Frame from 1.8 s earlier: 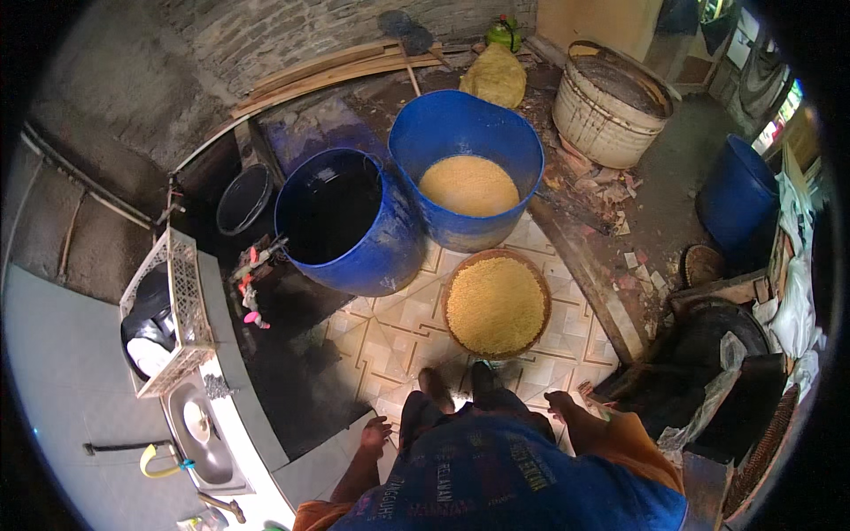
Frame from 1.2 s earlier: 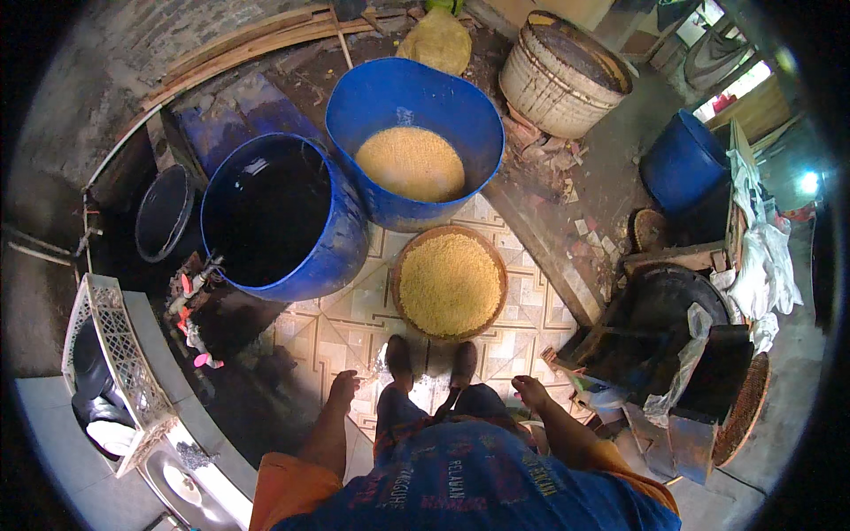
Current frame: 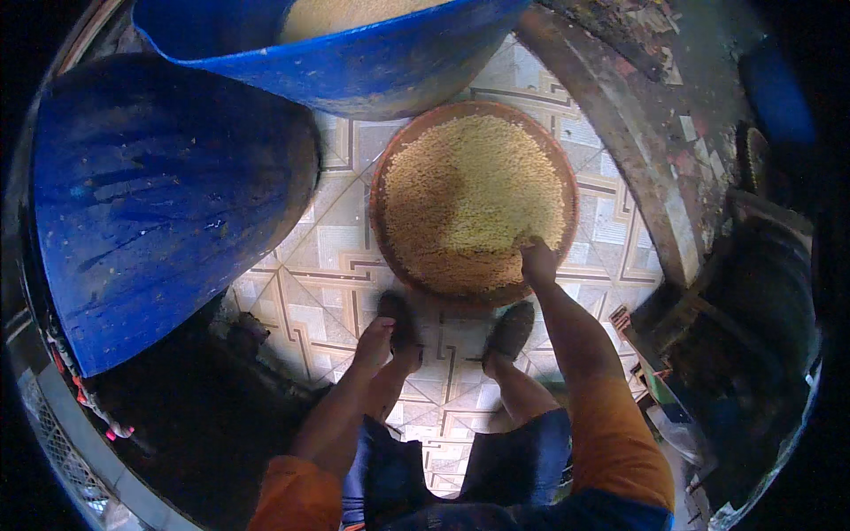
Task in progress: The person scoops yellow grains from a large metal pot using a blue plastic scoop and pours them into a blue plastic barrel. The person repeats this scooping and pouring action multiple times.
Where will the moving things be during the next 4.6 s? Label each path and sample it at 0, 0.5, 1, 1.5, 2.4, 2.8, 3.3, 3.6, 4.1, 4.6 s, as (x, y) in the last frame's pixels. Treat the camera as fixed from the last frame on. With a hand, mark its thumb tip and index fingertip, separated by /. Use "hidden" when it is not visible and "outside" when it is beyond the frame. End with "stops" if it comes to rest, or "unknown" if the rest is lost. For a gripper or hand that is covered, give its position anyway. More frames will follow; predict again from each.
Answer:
round woven bamboo tray: (473, 203) (473, 203) (473, 203) (467, 202) (463, 272) (463, 320) (395, 350) (298, 180) (251, 122) (217, 87)
left hand: (390, 327)/(393, 321) (393, 334)/(400, 329) (393, 312)/(396, 307) (389, 267)/(389, 256) (360, 311)/(363, 305) (323, 388)/(323, 376) (193, 451)/(187, 434) (77, 372)/(71, 354) (46, 169)/(58, 161) unknown
right hand: (524, 251)/(527, 245) (519, 245)/(523, 249) (525, 238)/(533, 230) (566, 200)/(565, 204) (569, 288)/(566, 299) (629, 343)/(619, 357) (727, 399)/(692, 403) (719, 191)/(682, 232) (515, 44)/(517, 39) (518, 88)/(495, 63)

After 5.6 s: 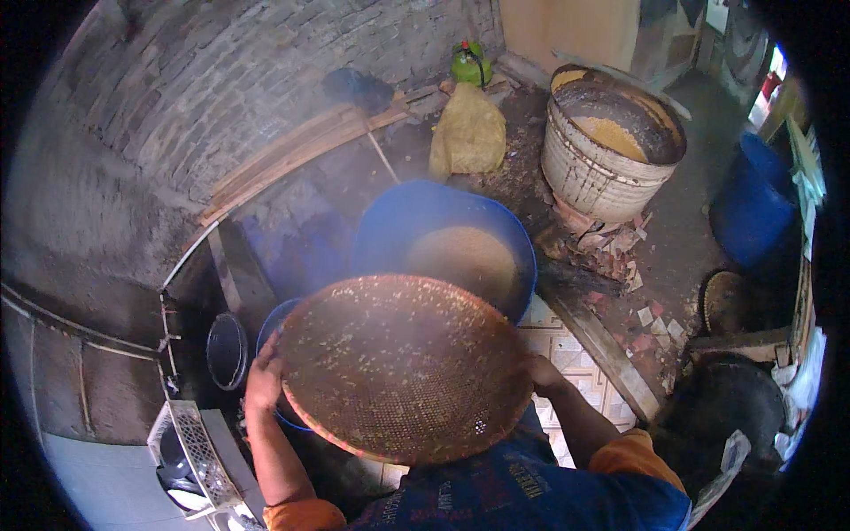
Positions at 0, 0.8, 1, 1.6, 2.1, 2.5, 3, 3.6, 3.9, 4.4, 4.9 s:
round woven bamboo tray: (405, 369) (540, 425) (524, 427) (492, 391) stops
left hand: (283, 356)/(279, 335) (365, 463)/(369, 450) (386, 475)/(390, 462) (376, 478)/(378, 476) (384, 466)/(388, 468) (401, 460)/(401, 464) (510, 439)/(504, 426) (594, 401)/(595, 375) (617, 353)/(613, 343) (606, 322)/(603, 323) (634, 277)/(621, 289)
right hand: (515, 370)/(509, 359) (575, 499)/(592, 483) (557, 481)/(572, 470) (531, 475)/(544, 468) (529, 515)/(534, 514) (553, 490)/(556, 492) (604, 456)/(601, 456) (644, 420)/(641, 425) (717, 310)/(715, 310) (706, 312)/(705, 314) (704, 231)/(702, 233)

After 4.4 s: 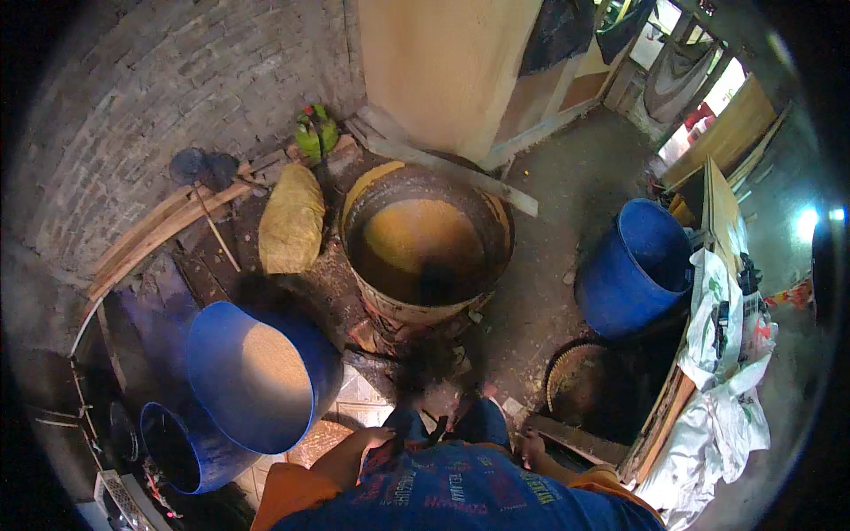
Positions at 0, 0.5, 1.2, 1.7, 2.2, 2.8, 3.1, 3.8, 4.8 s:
blue plastic scoop: (436, 281) (436, 281) (436, 281) (436, 281) (436, 281) (436, 281) (436, 281) (441, 280) (462, 241)
left hand: (395, 439)/(398, 435) (411, 415)/(407, 417) (436, 440)/(433, 443) (453, 401)/(442, 406) (492, 377)/(479, 380) (489, 397)/(477, 401) (502, 418)/(493, 421) (544, 453)/(535, 455) (528, 434)/(516, 439)
right hand: (518, 433)/(521, 430) (532, 350)/(533, 348) (551, 298)/(558, 283) (521, 228)/(527, 194) (516, 228)/(517, 204) (479, 184)/(476, 170) (481, 266)/(479, 260) (417, 316)/(412, 315) (454, 274)/(456, 272)

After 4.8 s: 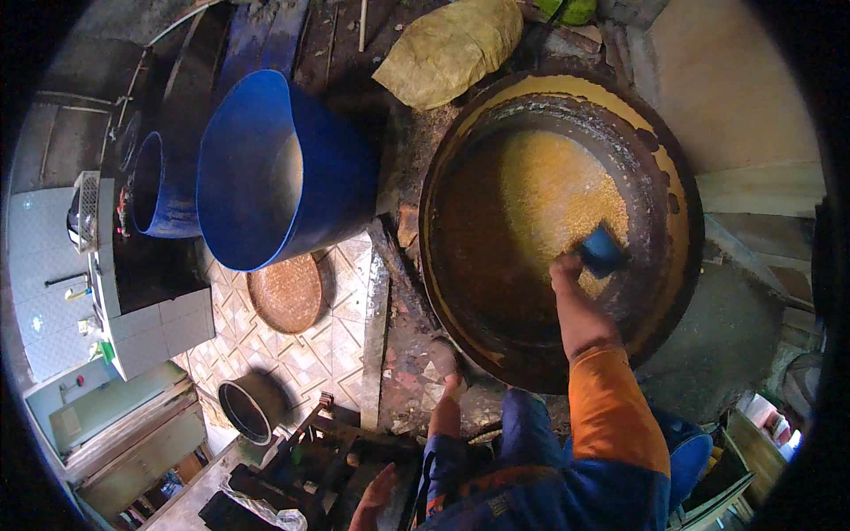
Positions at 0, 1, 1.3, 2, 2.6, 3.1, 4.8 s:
blue plastic scoop: (600, 251) (492, 233) (487, 247) (438, 309) (267, 320) (224, 282) (572, 307)
left hand: (393, 486)/(391, 465) (404, 483)/(400, 469) (404, 482)/(404, 464) (410, 452)/(409, 435) (381, 482)/(387, 474) (384, 484)/(391, 476) (364, 437)/(367, 430)
right hand: (556, 269)/(560, 269) (487, 258)/(484, 253) (511, 297)/(512, 294) (504, 414)/(507, 404) (281, 347)/(283, 345) (233, 311)/(239, 302) (540, 293)/(541, 296)

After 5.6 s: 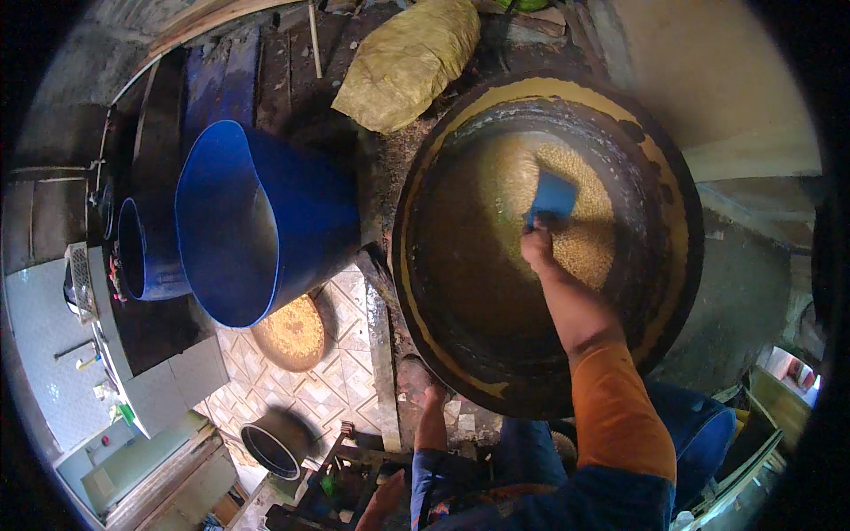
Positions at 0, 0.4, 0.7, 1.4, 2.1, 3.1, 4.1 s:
blue plastic scoop: (552, 198) (475, 225) (457, 260) (479, 332) (239, 381) (153, 358) (607, 241)
left hand: (402, 486)/(402, 472) (396, 480)/(395, 468) (394, 484)/(396, 471) (400, 480)/(399, 465) (403, 498)/(408, 488) (396, 495)/(403, 485) (395, 481)/(394, 469)
right hand: (523, 225)/(530, 223) (459, 262)/(463, 252) (475, 293)/(476, 282) (525, 418)/(525, 404) (270, 396)/(273, 393) (201, 388)/(176, 374) (591, 281)/(595, 274)

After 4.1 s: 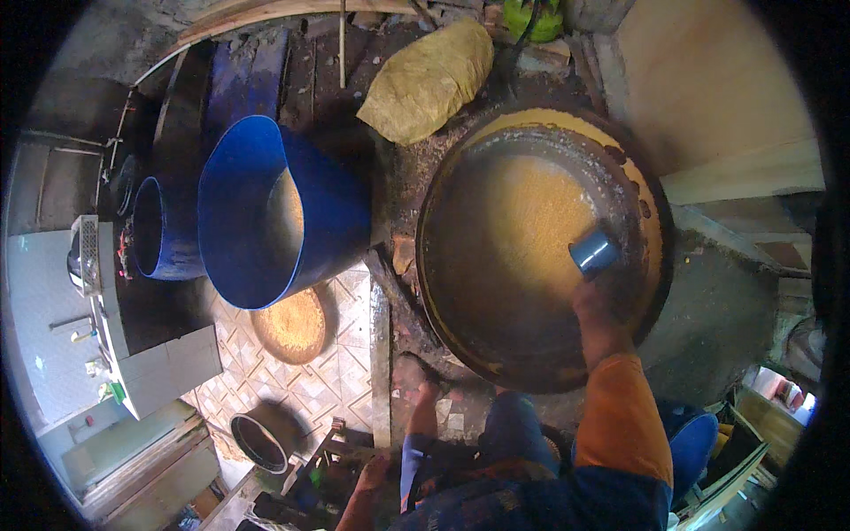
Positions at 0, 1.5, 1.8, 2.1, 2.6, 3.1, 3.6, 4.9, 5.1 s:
blue plastic scoop: (594, 252) (482, 225) (498, 261) (424, 309) (260, 341) (184, 330) (161, 327) (570, 293) (557, 256)
left hand: (391, 465)/(390, 454) (389, 459)/(388, 450) (389, 455)/(391, 444) (382, 458)/(384, 448) (387, 475)/(391, 468) (394, 490)/(399, 484) (381, 483)/(386, 475) (384, 470)/(387, 458) (390, 466)/(390, 455)
right hand: (578, 288)/(582, 282) (500, 273)/(503, 272) (531, 336)/(530, 323) (478, 391)/(475, 370) (290, 361)/(291, 351) (217, 346)/(208, 333) (206, 357)/(185, 344) (538, 280)/(538, 279) (527, 268)/(529, 265)

